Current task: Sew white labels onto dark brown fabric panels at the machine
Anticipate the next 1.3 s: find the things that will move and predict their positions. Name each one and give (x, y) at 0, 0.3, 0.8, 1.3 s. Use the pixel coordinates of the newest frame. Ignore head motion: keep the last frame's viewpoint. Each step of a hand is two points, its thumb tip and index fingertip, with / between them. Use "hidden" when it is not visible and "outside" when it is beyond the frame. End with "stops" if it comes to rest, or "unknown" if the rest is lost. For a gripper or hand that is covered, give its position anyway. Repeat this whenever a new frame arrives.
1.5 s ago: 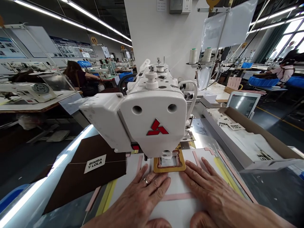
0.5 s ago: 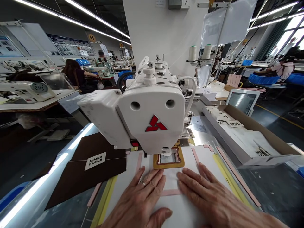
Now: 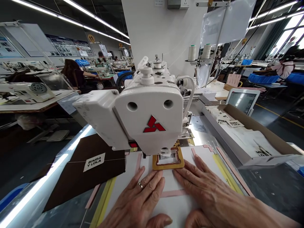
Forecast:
left hand: (169, 223)/(169, 179) (167, 215)/(169, 168) (160, 202)/(163, 164) (163, 202)/(164, 163)
right hand: (185, 227)/(173, 172) outside/(172, 173) outside/(169, 170) (179, 215)/(170, 166)

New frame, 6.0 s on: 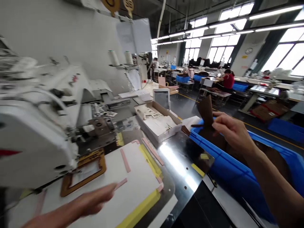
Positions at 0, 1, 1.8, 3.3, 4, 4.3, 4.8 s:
dark brown fabric panel: (207, 113) outside (94, 211) (89, 217) (104, 196) (89, 199) (92, 194)

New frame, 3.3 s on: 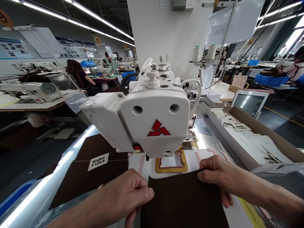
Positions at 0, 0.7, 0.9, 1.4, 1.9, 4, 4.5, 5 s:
dark brown fabric panel: (183, 206) (186, 189) (179, 185) (177, 179) (169, 173) (180, 159) stops
left hand: (154, 192)/(132, 206) (152, 167)/(141, 180) (157, 211)/(163, 194) (154, 212)/(161, 194) (142, 214)/(149, 186) unknown
right hand: (197, 177)/(202, 182) (196, 152)/(197, 152) (201, 204)/(192, 187) (192, 181)/(182, 165) (200, 192)/(187, 178) (246, 124)/(249, 121) (240, 120)/(243, 118) (231, 119)/(235, 126)

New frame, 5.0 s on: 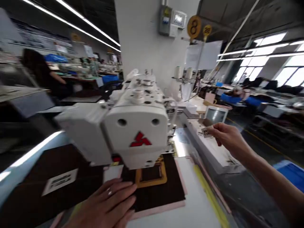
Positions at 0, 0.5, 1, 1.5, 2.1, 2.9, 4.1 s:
dark brown fabric panel: (153, 181) (155, 187) (153, 190) (147, 193) (150, 192) (152, 194) (148, 194)
white BIMBA Y LOLA label: (207, 132) (152, 174) (148, 176) (148, 177) (151, 176) stops
left hand: (125, 211)/(137, 201) (135, 205)/(142, 192) (142, 200)/(145, 185) (129, 201)/(137, 187) (130, 201)/(139, 192) (138, 197)/(145, 183) (127, 203)/(138, 189)
right hand: (201, 131)/(204, 137) (154, 171)/(155, 171) (155, 172)/(156, 177) (151, 187)/(148, 184) (154, 184)/(151, 183) (151, 196)/(148, 188) (148, 198)/(147, 185)

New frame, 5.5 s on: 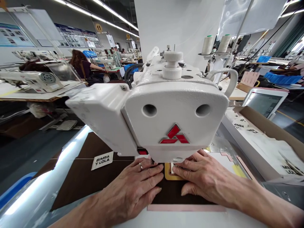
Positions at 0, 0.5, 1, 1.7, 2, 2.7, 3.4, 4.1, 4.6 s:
dark brown fabric panel: (175, 182) (175, 179) (173, 169) (176, 170) (165, 177) (168, 181) (170, 183) (170, 180) (170, 179)
white BIMBA Y LOLA label: (179, 167) (179, 165) (178, 164) (177, 161) (163, 166) (166, 167) (165, 168) stops
left hand: (158, 187)/(166, 176) (159, 184)/(167, 174) (158, 172)/(164, 166) (154, 178)/(162, 167) (135, 188)/(148, 177) (165, 191)/(175, 167) (163, 188)/(171, 172) stops
right hand: (179, 193)/(174, 175) (180, 188)/(174, 174) (179, 178)/(176, 167) (193, 184)/(183, 164) (195, 200)/(184, 180) (173, 208)/(169, 182) (171, 201)/(169, 179) (188, 211)/(181, 185) (211, 207)/(202, 190)

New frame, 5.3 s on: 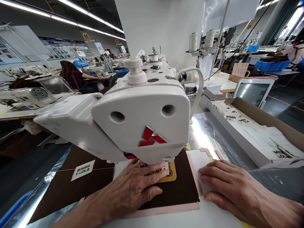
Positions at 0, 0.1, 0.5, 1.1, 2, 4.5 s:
dark brown fabric panel: (166, 181) (166, 181) (165, 168) (164, 167) (173, 172) hidden
white BIMBA Y LOLA label: (158, 170) (158, 171) hidden hidden (171, 163) hidden
left hand: (158, 189)/(167, 173) (158, 188)/(168, 173) (159, 177)/(165, 163) (156, 178)/(163, 161) (152, 199)/(154, 179) unknown
right hand: (207, 194)/(200, 186) (208, 193)/(200, 183) (211, 191)/(203, 182) (214, 189)/(205, 180) (204, 195)/(196, 182) (236, 121)/(237, 117)

